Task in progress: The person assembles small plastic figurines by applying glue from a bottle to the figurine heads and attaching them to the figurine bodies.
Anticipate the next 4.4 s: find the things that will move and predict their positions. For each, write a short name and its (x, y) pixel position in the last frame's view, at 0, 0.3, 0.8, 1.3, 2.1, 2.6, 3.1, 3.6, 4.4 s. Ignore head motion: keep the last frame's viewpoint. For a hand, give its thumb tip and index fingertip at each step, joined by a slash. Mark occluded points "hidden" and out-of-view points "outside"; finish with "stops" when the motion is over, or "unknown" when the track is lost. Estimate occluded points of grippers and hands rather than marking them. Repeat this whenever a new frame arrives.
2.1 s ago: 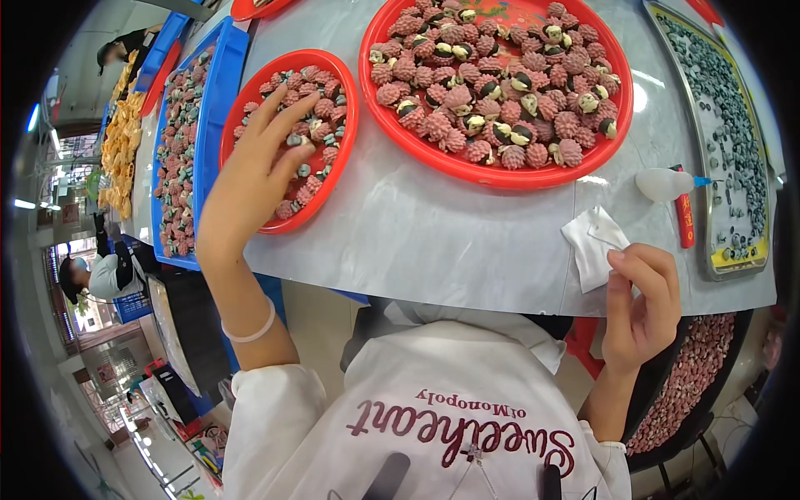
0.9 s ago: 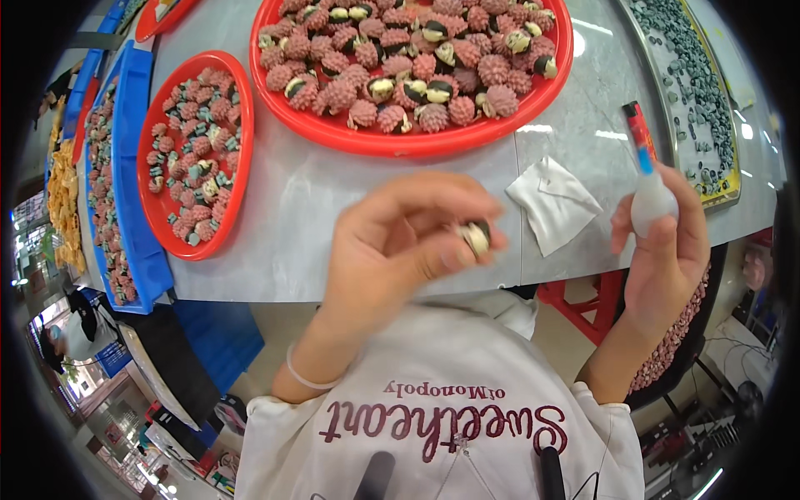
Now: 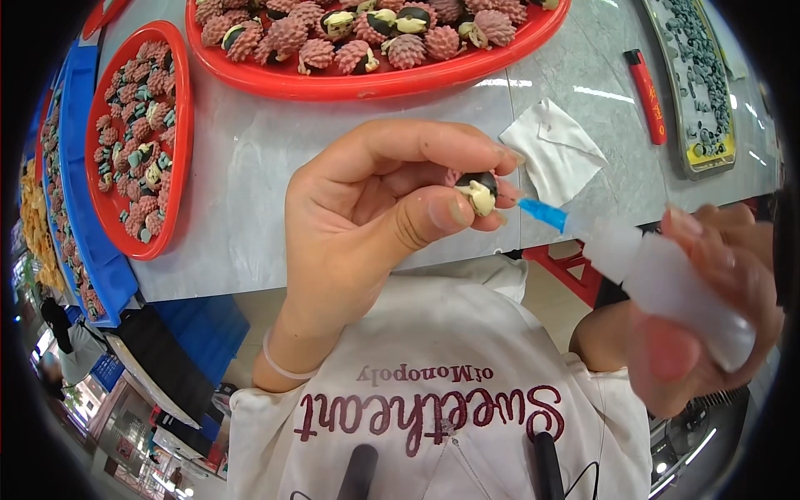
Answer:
glue bottle with blue nozzle: (662, 281) (662, 285) (699, 165) (637, 104) stops
pink and cream figurine head: (475, 192) (477, 198) (488, 200) (458, 196) (469, 193) (471, 197) (487, 204) (497, 215) (453, 218)
blue-grey figurine body: hidden hidden hidden hidden hidden (717, 200) (571, 217) (529, 216) (461, 243)
left hand: (470, 206)/(468, 145) (478, 210)/(473, 148) (488, 212)/(479, 154) (446, 196)/(438, 162) (456, 194)/(454, 159) (460, 205)/(458, 155) (477, 218)/(462, 148) (500, 239)/(474, 176) (475, 281)/(464, 171)
right hand: (680, 334)/(718, 204) (671, 353)/(724, 239) (705, 200)/(701, 147) (639, 126)/(665, 89) (714, 102)/(720, 97) (731, 224)/(721, 171) (598, 240)/(605, 174) (529, 227)/(577, 211) (478, 288)/(501, 224)

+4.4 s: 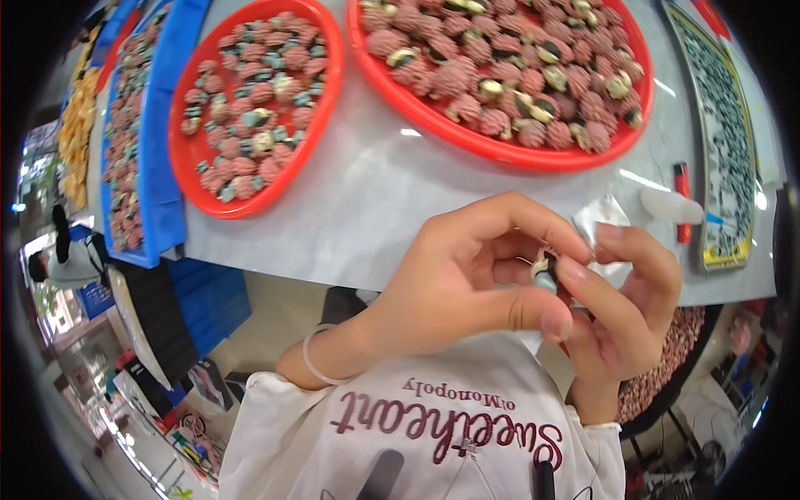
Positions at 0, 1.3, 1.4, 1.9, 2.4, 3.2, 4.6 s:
glue bottle with blue nozzle: (671, 207) (671, 207) (671, 207) (671, 200) (694, 277) (674, 322) (675, 189)
pink and cream figurine head: hidden hidden hidden (559, 266) (566, 247) (569, 255) (555, 250)
left hand: (553, 309)/(561, 234) (575, 105)/(607, 88) (550, 104)/(570, 81) (564, 297)/(573, 255) (578, 264)/(568, 214) (581, 272)/(572, 216) (558, 254)/(548, 219)
right hand: (544, 318)/(572, 275) (634, 276)/(640, 266) (645, 278)/(653, 269) (653, 213)/(668, 179) (699, 312)/(708, 243) (679, 355)/(715, 277) (746, 200)/(751, 189)

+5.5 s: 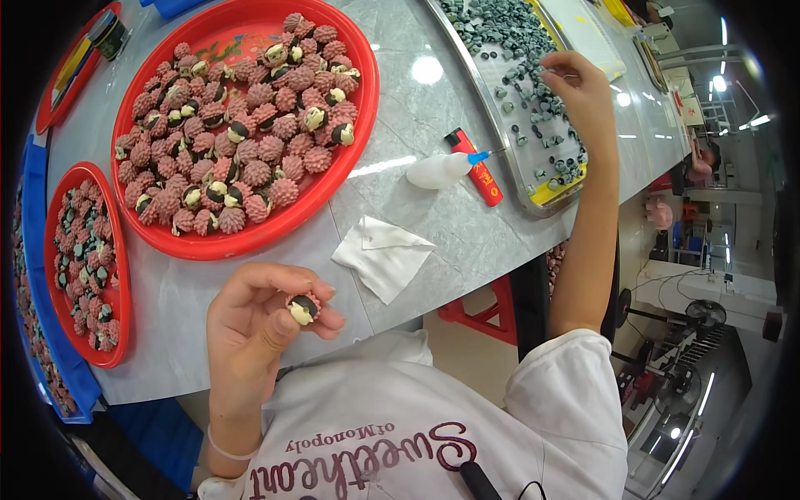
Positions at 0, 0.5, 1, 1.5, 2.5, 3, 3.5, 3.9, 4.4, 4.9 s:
red lighter: (475, 167) (475, 167) (475, 167) (475, 167) (475, 167) (475, 167) (477, 170) (529, 163) (516, 173) (516, 171)
pink and cream figurine head: (302, 307) (303, 308) (300, 321) (305, 332) (133, 344) hidden hidden hidden hidden hidden
blue-grey figurine body: hidden (548, 199) (417, 289) (334, 331) (152, 348) hidden hidden hidden hidden hidden
left hand: (288, 315)/(299, 282) (287, 316)/(297, 278) (292, 334)/(295, 286) (294, 352)/(296, 298) (146, 362)/(137, 307) (102, 267)/(80, 217) (96, 289)/(81, 238) (113, 295)/(82, 247) (108, 302)/(83, 256) (110, 331)/(84, 291)
right hand: (546, 77)/(544, 64) (561, 218)/(568, 185) (438, 301)/(422, 264) (338, 354)/(353, 323) (366, 386)/(367, 304) (458, 257)/(463, 238) (477, 173)/(475, 140) (518, 159)/(514, 127) (528, 139)/(497, 160) (525, 134)/(495, 163)

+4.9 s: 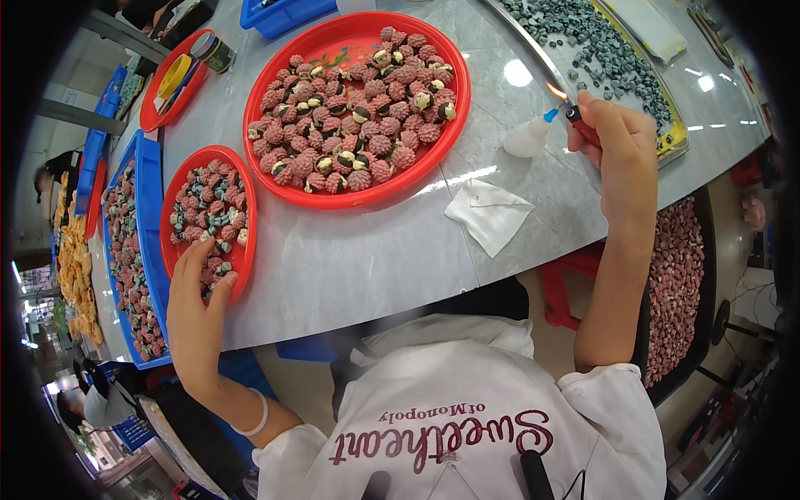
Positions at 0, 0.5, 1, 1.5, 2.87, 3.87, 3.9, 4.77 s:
glue bottle with blue nozzle: (526, 137) (526, 137) (526, 137) (526, 137) (534, 140) (544, 147) stops
left hand: (226, 277)/(206, 243) (227, 277)/(210, 241) (226, 276)/(211, 242) (208, 298)/(203, 279) (219, 249)/(193, 219) (220, 207)/(199, 184) (220, 207)/(200, 185) (307, 121)/(288, 82)
right hand: (586, 98)/(570, 127) (590, 92)/(569, 108) (589, 93)/(566, 110) (594, 84)/(576, 121) (529, 142)/(525, 121) (530, 148)/(523, 142) stops

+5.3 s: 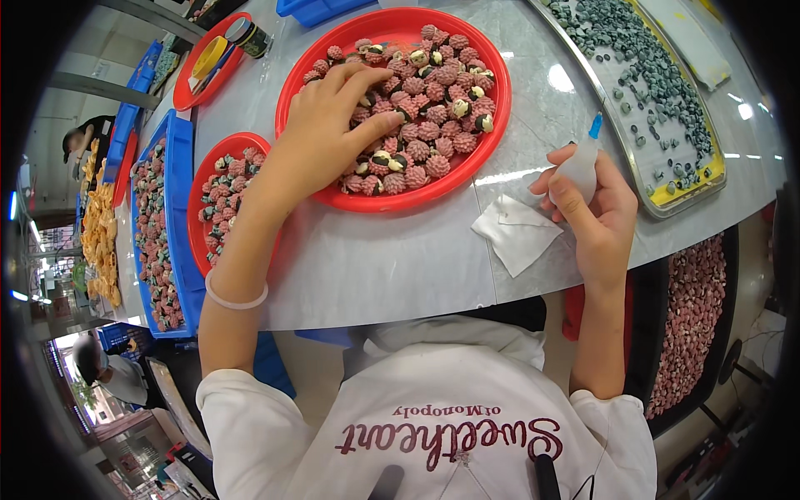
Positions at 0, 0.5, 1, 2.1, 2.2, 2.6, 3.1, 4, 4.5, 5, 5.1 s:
glue bottle with blue nozzle: (576, 172) (580, 175) (580, 174) (505, 197) (504, 198) (510, 196) (512, 195) stops
large round red tray: (394, 109) (394, 109) (394, 109) (394, 109) (394, 109) (394, 109) (394, 109) (394, 109) (399, 126) stops
left hand: (393, 120)/(383, 75) (426, 76)/(411, 46) (431, 82)/(415, 55) (468, 118)/(447, 113) (459, 143)/(445, 123) (419, 174)/(413, 147) (409, 166)/(412, 140) (370, 87)/(368, 67) (375, 88)/(359, 81) (415, 105)/(399, 104) (419, 104)/(403, 103)
right hand: (561, 176)/(556, 160) (564, 179)/(558, 163) (562, 178)/(558, 159) (483, 214)/(476, 190) stops

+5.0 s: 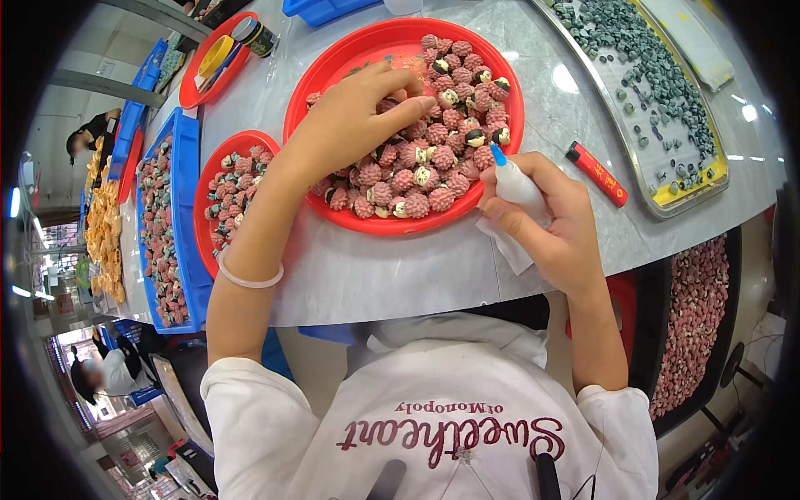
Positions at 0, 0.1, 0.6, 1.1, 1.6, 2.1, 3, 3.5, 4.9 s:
glue bottle with blue nozzle: (518, 189) (519, 189) (528, 186) (528, 185) (528, 185) (529, 185) (530, 185) (531, 184) (535, 169)
left hand: (420, 104)/(404, 103) (424, 102)/(408, 101) (429, 93)/(414, 119) (445, 154)/(425, 148) (411, 183)/(407, 159) (422, 192)/(417, 159) (394, 156)/(414, 130) (384, 162)/(417, 132) (430, 269)/(439, 252)

